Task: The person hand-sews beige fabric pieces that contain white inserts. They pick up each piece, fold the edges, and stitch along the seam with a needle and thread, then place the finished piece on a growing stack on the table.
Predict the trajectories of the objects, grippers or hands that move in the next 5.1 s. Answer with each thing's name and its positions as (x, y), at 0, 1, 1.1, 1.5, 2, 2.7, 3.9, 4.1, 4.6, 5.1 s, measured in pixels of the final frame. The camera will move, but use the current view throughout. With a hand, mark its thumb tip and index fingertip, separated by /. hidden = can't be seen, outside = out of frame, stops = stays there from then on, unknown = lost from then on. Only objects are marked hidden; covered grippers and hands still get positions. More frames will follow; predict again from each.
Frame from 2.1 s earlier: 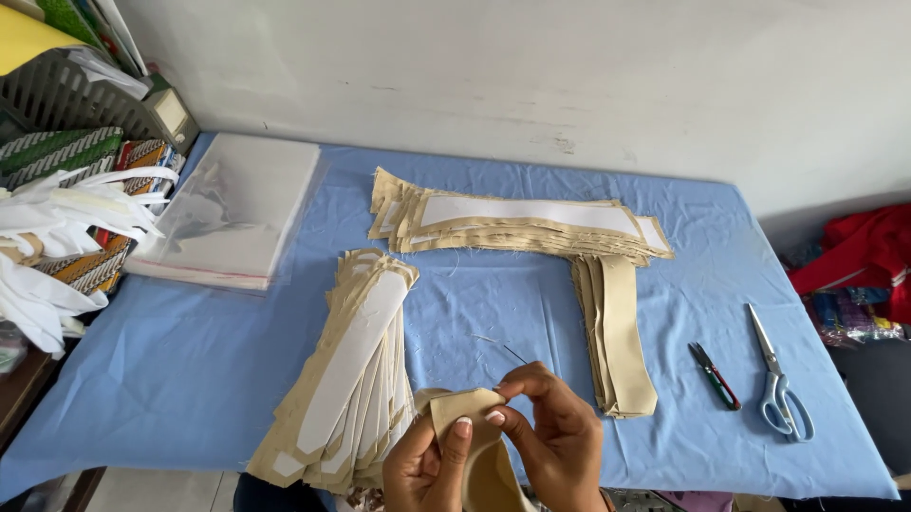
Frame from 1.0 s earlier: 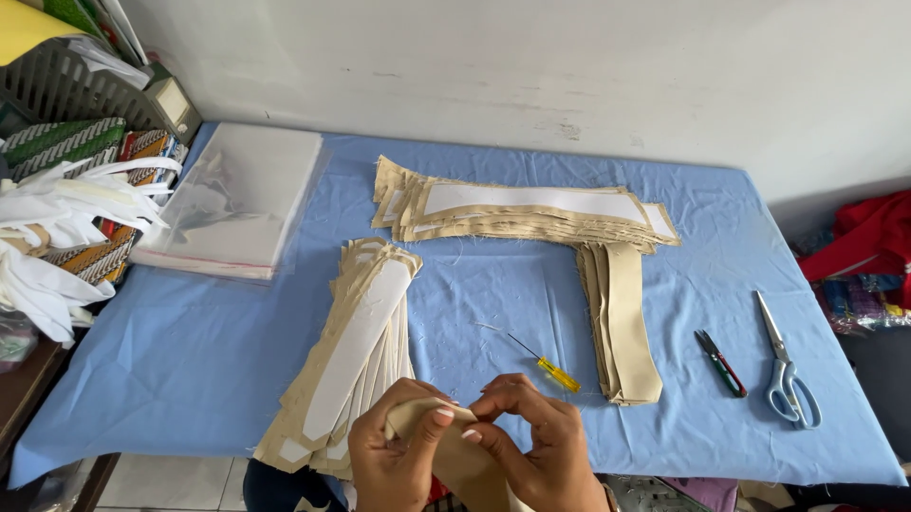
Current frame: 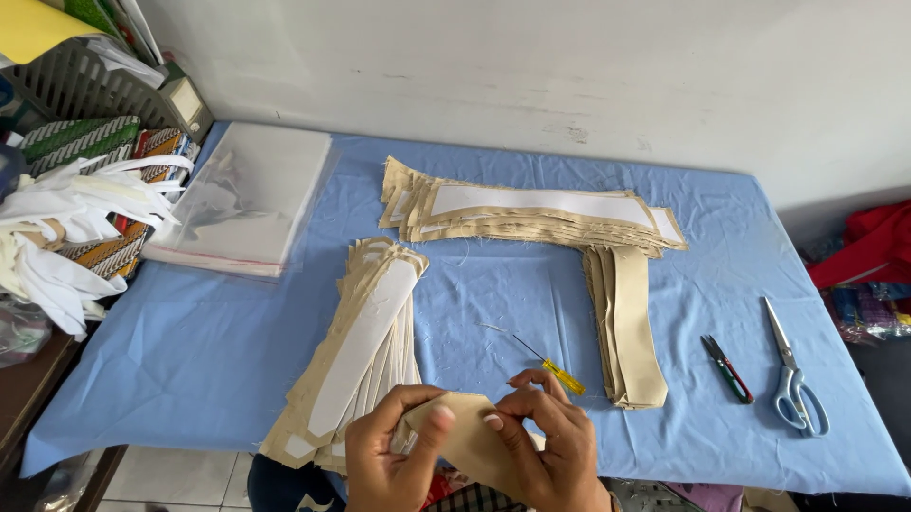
beige fabric collar piece: (467, 441) (506, 407) (512, 416) (515, 444) (510, 449) (509, 441) (498, 450) (495, 451) (497, 445) (499, 434)
left hand: (445, 411)/(450, 402) (464, 439)/(434, 399) (493, 433)/(484, 393) (500, 424)/(510, 388) (495, 443)/(503, 390) (488, 418)/(502, 396) (496, 422)/(471, 407) (480, 411)/(475, 412) (488, 412)/(478, 418) (480, 412)/(482, 393)
right hand: (497, 415)/(500, 422) (548, 391)/(554, 378) (536, 393)/(533, 387) (535, 409)/(526, 404) (544, 440)/(520, 399) (539, 413)/(514, 398) (496, 388)/(484, 404) (500, 384)/(491, 407) (510, 380)/(506, 418) (519, 383)/(511, 394)

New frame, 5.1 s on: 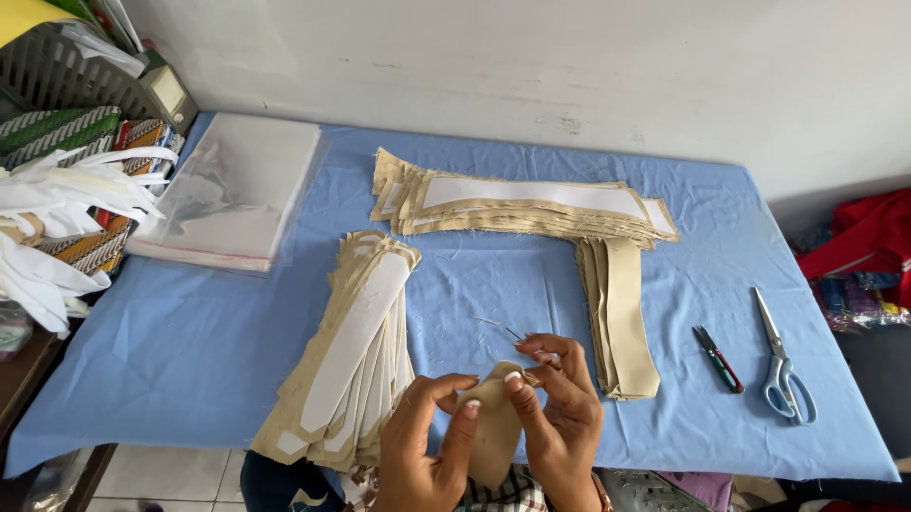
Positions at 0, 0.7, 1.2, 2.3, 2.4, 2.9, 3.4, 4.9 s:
beige fabric collar piece: (492, 431) (479, 426) (482, 448) (464, 424) (462, 423) (454, 414) (455, 420) (475, 477)
yellow-handled screwdriver: (544, 356) (544, 356) (544, 356) (544, 356) (544, 366) (548, 420) (533, 421) hidden
left hand: (473, 409)/(475, 390) (468, 415)/(474, 408) (473, 420)/(457, 449) (445, 399)/(453, 382) (442, 394)/(450, 377) (426, 377)/(439, 366) (425, 382)/(441, 371) (485, 425)/(490, 445)
right hand: (513, 380)/(505, 390) (522, 387)/(516, 389) (515, 402)/(515, 414) (535, 340)/(549, 325) (537, 351)/(554, 330) (536, 425)/(541, 425) (525, 421)/(532, 429) (506, 439)/(522, 457)

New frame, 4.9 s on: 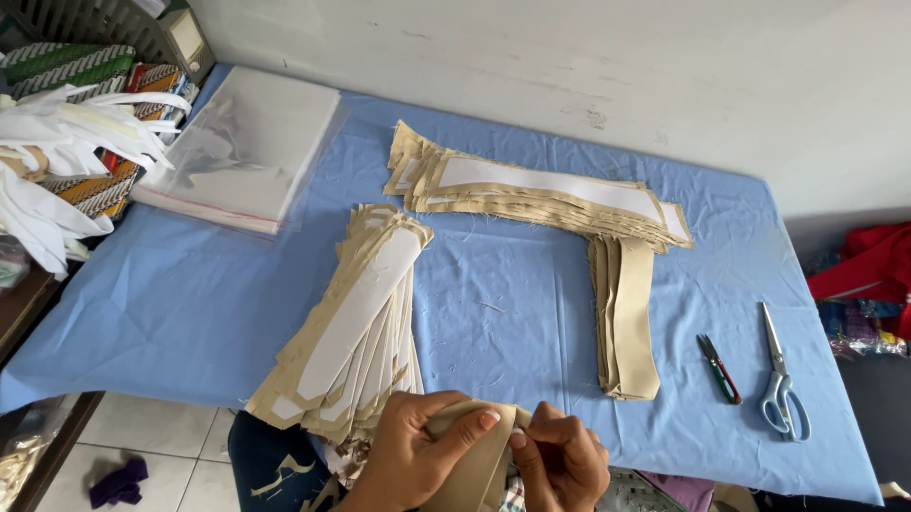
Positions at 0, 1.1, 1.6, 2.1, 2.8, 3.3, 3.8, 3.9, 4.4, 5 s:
beige fabric collar piece: (477, 462) (493, 429) (475, 413) (500, 371) (493, 372) (461, 446) (669, 274) (628, 301) (632, 312) (637, 315)
left hand: (492, 411)/(493, 432) (490, 478)/(474, 442) (406, 438)/(403, 437) (387, 404)/(392, 395) (388, 399)/(379, 371) (346, 441)/(363, 418) (314, 371)/(305, 348) (314, 379)/(293, 354) (326, 383)/(295, 354) (323, 391)/(318, 360)
right hand: (512, 428)/(526, 447) (539, 391)/(546, 410) (591, 356)/(578, 335) (615, 342)/(619, 342) (609, 349)/(616, 351) (532, 451)/(520, 413) (654, 329)/(651, 314) (637, 339)/(641, 330) (647, 355)/(660, 351) (631, 356)/(651, 346)

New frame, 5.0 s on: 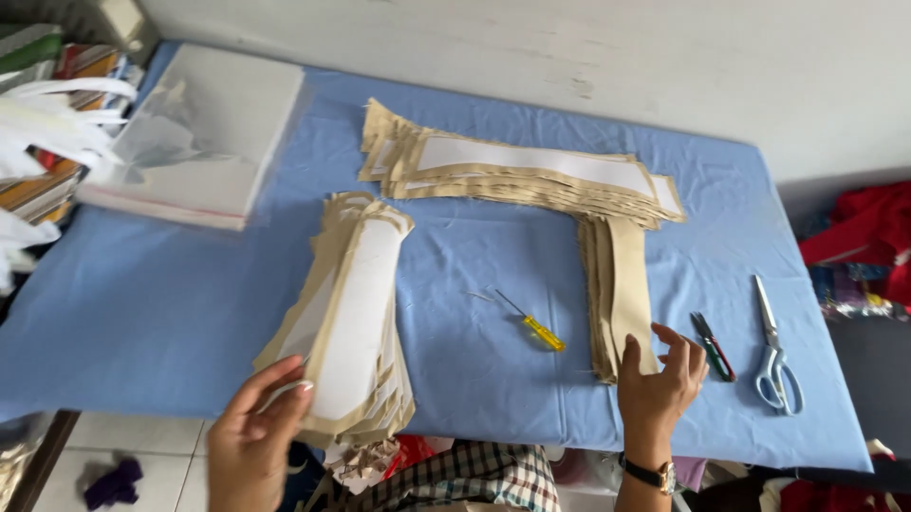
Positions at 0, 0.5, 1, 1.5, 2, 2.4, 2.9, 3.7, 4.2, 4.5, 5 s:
beige fabric collar piece with white insert: (349, 324) (411, 350) (430, 382) (459, 433) (459, 429) (457, 429) (496, 443) (509, 484) (496, 442) (474, 444) (460, 422)
left hand: (308, 402)/(300, 368) (394, 418)/(396, 387) (448, 447)/(438, 401) (498, 477)/(502, 477) (504, 483)/(509, 483) (521, 474)/(524, 473) (500, 440)/(515, 415) (471, 451)/(448, 494) (472, 432)/(507, 411) (430, 397)/(464, 424) (469, 419)/(467, 408)
right hand: (628, 341)/(650, 331) (467, 399)/(453, 398) (506, 407)/(487, 414) (526, 469)/(547, 497) (535, 476)/(520, 484) (538, 467)/(519, 470) (554, 446)/(542, 420) (515, 417)/(524, 436) (491, 369)/(509, 414) (467, 406)/(456, 413) (533, 397)/(511, 378)

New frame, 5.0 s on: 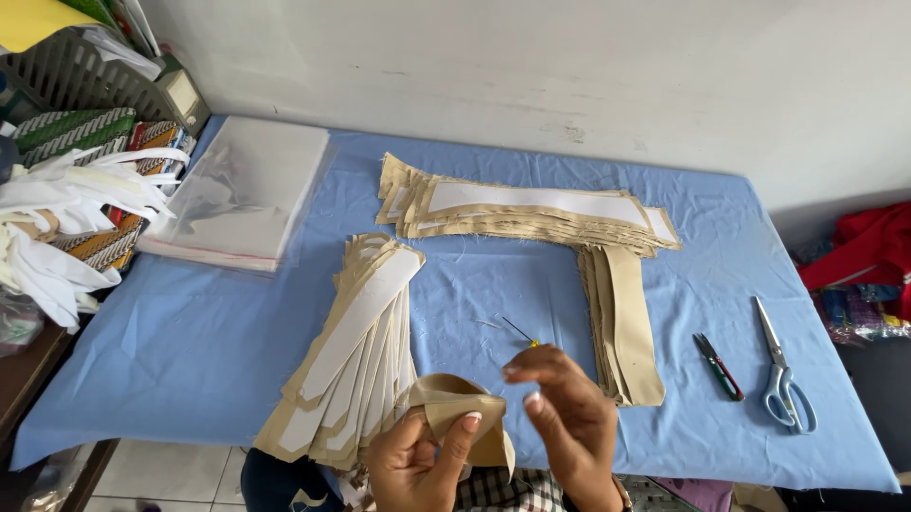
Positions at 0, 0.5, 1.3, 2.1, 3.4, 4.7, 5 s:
beige fabric collar piece with white insert: (463, 420) (471, 435) (490, 380) (502, 426) (476, 448) (467, 461) (465, 464)
left hand: (472, 419)/(471, 413) (487, 416)/(436, 368) (350, 475)/(349, 467) (476, 415)/(484, 378) (452, 429)/(468, 416) (446, 407)/(453, 415) (450, 392)/(469, 414)
right hand: (524, 391)/(506, 378) (508, 403)/(502, 409) (555, 357)/(574, 333) (514, 411)/(511, 396) (508, 407)/(499, 399) (479, 418)/(486, 420) (491, 456)/(498, 458)

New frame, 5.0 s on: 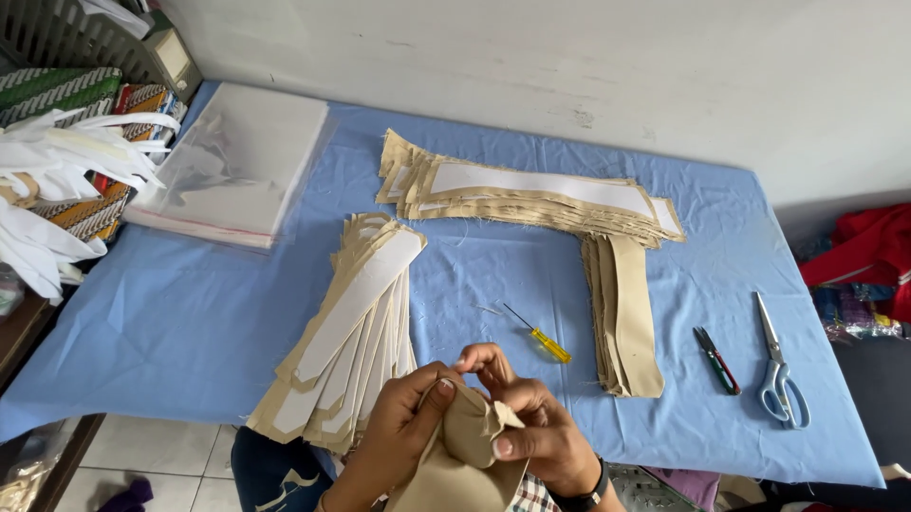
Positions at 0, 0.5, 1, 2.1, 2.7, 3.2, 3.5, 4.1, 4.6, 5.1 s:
beige fabric collar piece with white insert: (467, 455) (468, 439) (482, 440) (473, 425) (462, 434) (472, 459) (473, 451) (467, 446) (474, 452) (481, 458)
left hand: (453, 381)/(472, 404) (448, 389)/(445, 412) (475, 406)/(461, 404) (474, 410)/(464, 418) (471, 417)/(453, 432) (475, 420)/(440, 458) (463, 417)/(468, 428) (457, 409)/(453, 425) (473, 419)/(444, 444) (478, 432)/(473, 429)
right hand: (496, 449)/(502, 450) (498, 403)/(459, 367) (494, 378)/(477, 401) (503, 388)/(503, 377) (490, 408)/(471, 387) (483, 406)/(498, 423) (521, 420)/(494, 413) (500, 411)/(512, 411) (499, 424)/(485, 412) (505, 425)/(492, 406)

